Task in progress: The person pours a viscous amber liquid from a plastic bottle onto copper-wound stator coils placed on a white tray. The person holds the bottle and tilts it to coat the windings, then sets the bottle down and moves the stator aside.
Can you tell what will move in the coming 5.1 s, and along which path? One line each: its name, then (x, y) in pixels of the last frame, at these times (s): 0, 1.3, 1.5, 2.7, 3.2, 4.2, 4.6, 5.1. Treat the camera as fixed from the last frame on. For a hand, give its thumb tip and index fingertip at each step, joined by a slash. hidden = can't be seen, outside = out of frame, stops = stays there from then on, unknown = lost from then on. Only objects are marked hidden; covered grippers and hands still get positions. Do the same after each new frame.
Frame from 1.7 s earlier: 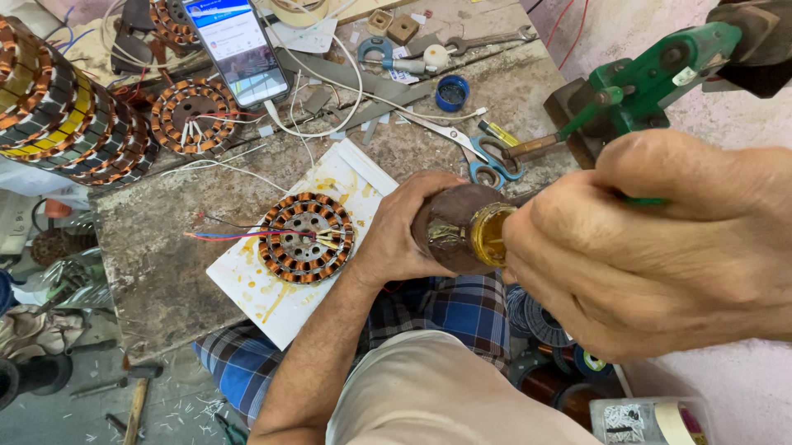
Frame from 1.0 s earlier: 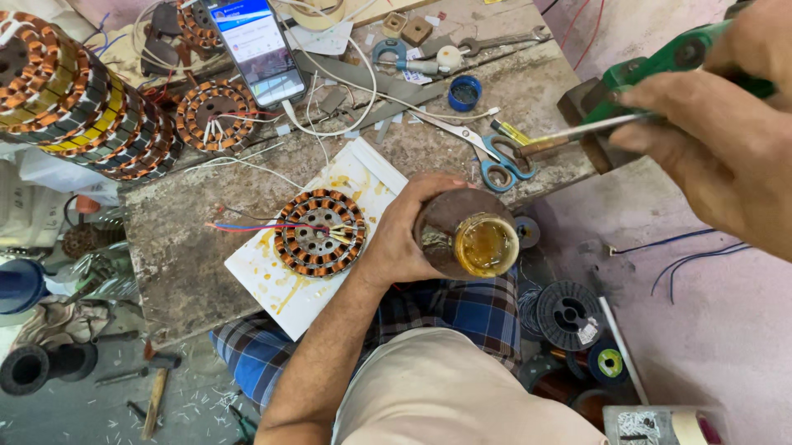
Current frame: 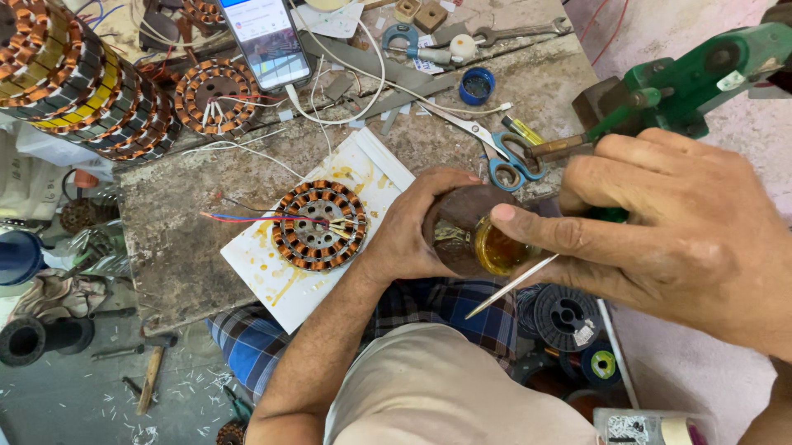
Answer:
plastic bottle of amber varnish: (475, 232) (480, 187) (478, 194) (520, 194) (460, 211) (409, 201) stops
green-handled screwdriver: (548, 260) (525, 90) (508, 92) (515, 91) stops
copper-wound stator with red and blue leads: (318, 225) (318, 225) (318, 225) (318, 225) (318, 225) (314, 233) (306, 234) (303, 232)
left hand: (485, 270)/(472, 180) (496, 257)/(436, 115) (490, 263)/(428, 120) (282, 402)/(228, 397) (258, 329)/(228, 348) (288, 236)/(284, 221) (267, 246)/(259, 232) (257, 242)/(247, 232)
right hand: (547, 279)/(497, 216) (522, 103)/(522, 49) (510, 109)/(510, 61) (464, 261)/(497, 171) (479, 259)/(462, 171) (455, 234)/(398, 172) (459, 229)/(395, 170) (460, 227)/(396, 170)

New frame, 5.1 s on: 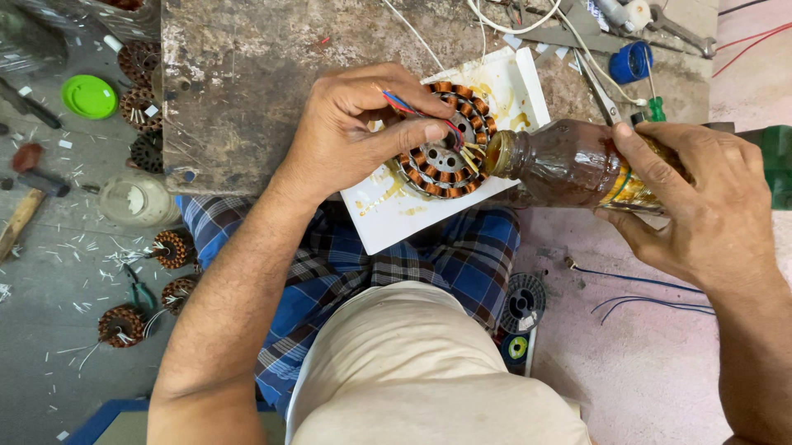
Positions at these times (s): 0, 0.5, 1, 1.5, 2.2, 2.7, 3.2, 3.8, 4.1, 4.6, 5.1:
plastic bottle of amber varnish: (588, 164) (593, 182) (590, 181) (596, 169) (602, 144) (598, 112) (590, 84) (575, 72) (572, 64) (556, 58) (535, 56)
left hand: (442, 135)/(443, 117) (444, 135)/(446, 115) (446, 139)/(449, 119) (464, 185)/(467, 164) (479, 236)/(495, 220) (475, 243)/(500, 223) (474, 242)/(501, 221) (472, 245)/(498, 224) (467, 245)/(495, 223) (463, 247)/(487, 223) (458, 249)/(483, 226)
right hand: (610, 218)/(618, 133) (603, 231)/(624, 148) (600, 233)/(621, 153) (613, 221)/(630, 138) (625, 203)/(639, 106) (618, 174)/(626, 68) (614, 149)/(615, 39) (611, 135)/(603, 24) (603, 127)/(590, 14) (599, 120)/(575, 6) (579, 114)/(547, 5)

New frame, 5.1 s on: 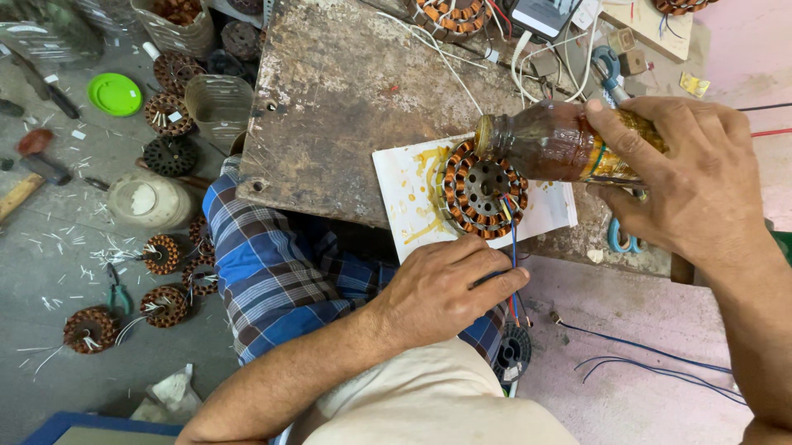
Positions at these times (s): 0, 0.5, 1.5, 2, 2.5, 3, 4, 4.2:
plastic bottle of amber varnish: (573, 142) (562, 144) (555, 164) (585, 161) (561, 191) (561, 208) (570, 236) (571, 236)
left hand: (494, 295)/(520, 277) (486, 295)/(508, 277) (474, 298)/(498, 278) (464, 263)/(476, 250) (461, 128)/(456, 117) (458, 134)/(457, 120) stops
right hand: (601, 193)/(592, 108) (591, 194)/(582, 111) (590, 206)/(566, 132) (602, 213)/(609, 128) (589, 240)/(582, 163) (592, 254)/(579, 175) (590, 277)/(589, 212) (594, 284)/(593, 216)

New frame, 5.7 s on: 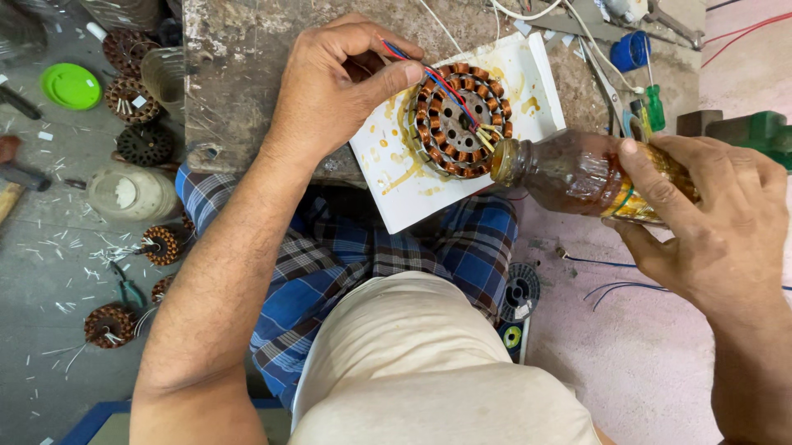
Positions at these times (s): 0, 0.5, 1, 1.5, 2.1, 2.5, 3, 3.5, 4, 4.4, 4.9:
plastic bottle of amber varnish: (596, 178) (604, 171) (605, 164) (605, 158) (614, 172) (716, 124) (631, 107) (641, 105) (665, 103) (674, 113) (709, 113)
copper-wound stator with red and blue leads: (460, 121) (458, 120) (459, 123) (457, 124) (451, 125) (442, 132) stops
left hand: (421, 72)/(416, 57) (421, 75)/(417, 60) (420, 79)/(416, 60) (419, 79)/(416, 63) (416, 84)/(408, 66) (380, 236)/(363, 95) (234, 387)/(387, 153) (306, 306)/(198, 297) (257, 243)/(220, 251) (308, 332)/(206, 318) (222, 265)/(229, 271)
right hand: (614, 224)/(618, 151) (620, 222)/(634, 144) (626, 214)/(639, 137) (623, 212)/(637, 131) (605, 225)/(657, 138) (662, 170)/(744, 118) (618, 129)/(648, 83) (598, 153)/(673, 115) (606, 151)/(681, 116) (618, 153)/(689, 113) (652, 162)/(697, 110)

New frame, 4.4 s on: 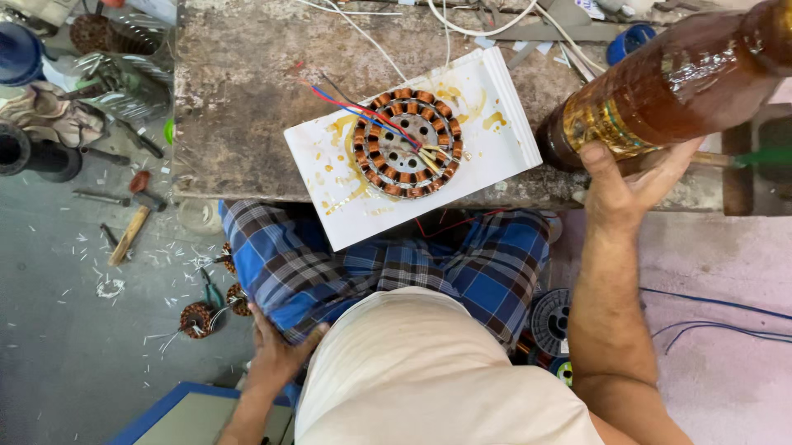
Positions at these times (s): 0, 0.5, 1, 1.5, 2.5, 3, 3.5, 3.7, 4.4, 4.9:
plastic bottle of amber varnish: (662, 94) (703, 89) (736, 103) (691, 110) (672, 103) (671, 103) (673, 102) (674, 100) (688, 94) (675, 102)
left hand: (323, 334)/(241, 313) (246, 268)/(265, 275) (317, 362)/(279, 344) (303, 333)/(284, 328) (443, 214)/(359, 110) (465, 196)/(379, 91) (468, 218)/(369, 99) (447, 214)/(371, 100) (449, 195)/(385, 74) (439, 193)/(441, 40)
right hand: (592, 147)/(693, 92) (627, 154)/(699, 86) (685, 161)/(711, 93) (633, 169)/(689, 110) (606, 167)/(687, 104) (604, 170)/(680, 107) (605, 169)/(680, 105) (602, 166)/(676, 104) (604, 166)/(684, 97) (602, 171)/(678, 106)

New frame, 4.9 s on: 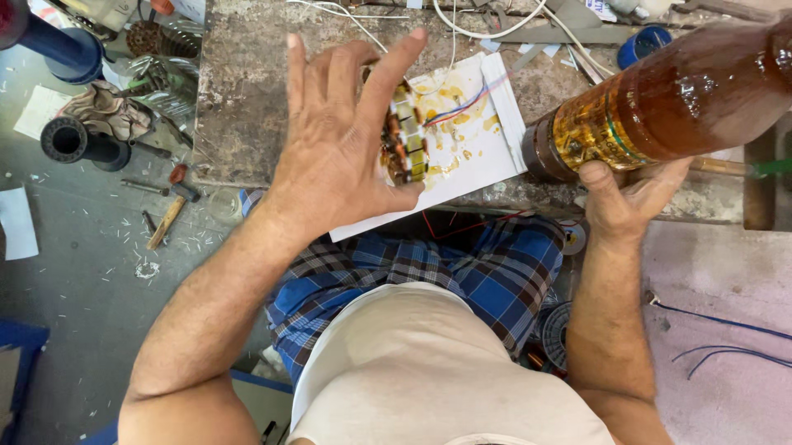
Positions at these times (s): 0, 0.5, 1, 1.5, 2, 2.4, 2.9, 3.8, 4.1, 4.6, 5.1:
plastic bottle of amber varnish: (668, 101) (661, 101) (655, 96) (481, 127) (467, 118) (461, 115) (444, 109) (423, 74) (425, 65) (434, 49) (452, 44)
copper-wound stator with red and blue leads: (398, 130) (420, 118) (400, 127) stops
left hand: (422, 185)/(408, 37) (420, 191)/(470, 51) (359, 149)/(294, 49) (256, 101)/(193, 59) (252, 97)/(200, 66) (255, 99)/(203, 68) (257, 99)/(198, 66) (250, 94)/(187, 62) (252, 93)/(193, 65) (256, 94)/(193, 58) (261, 92)/(200, 58)
right hand: (592, 170)/(676, 106) (589, 170)/(668, 107) (582, 178)/(689, 79) (542, 158)/(472, 82) (534, 149)/(451, 79) (526, 146)/(446, 72) (510, 136)/(427, 67) (492, 98)/(399, 29) (492, 94)/(401, 20) (502, 78)/(413, 5) (518, 73)/outside

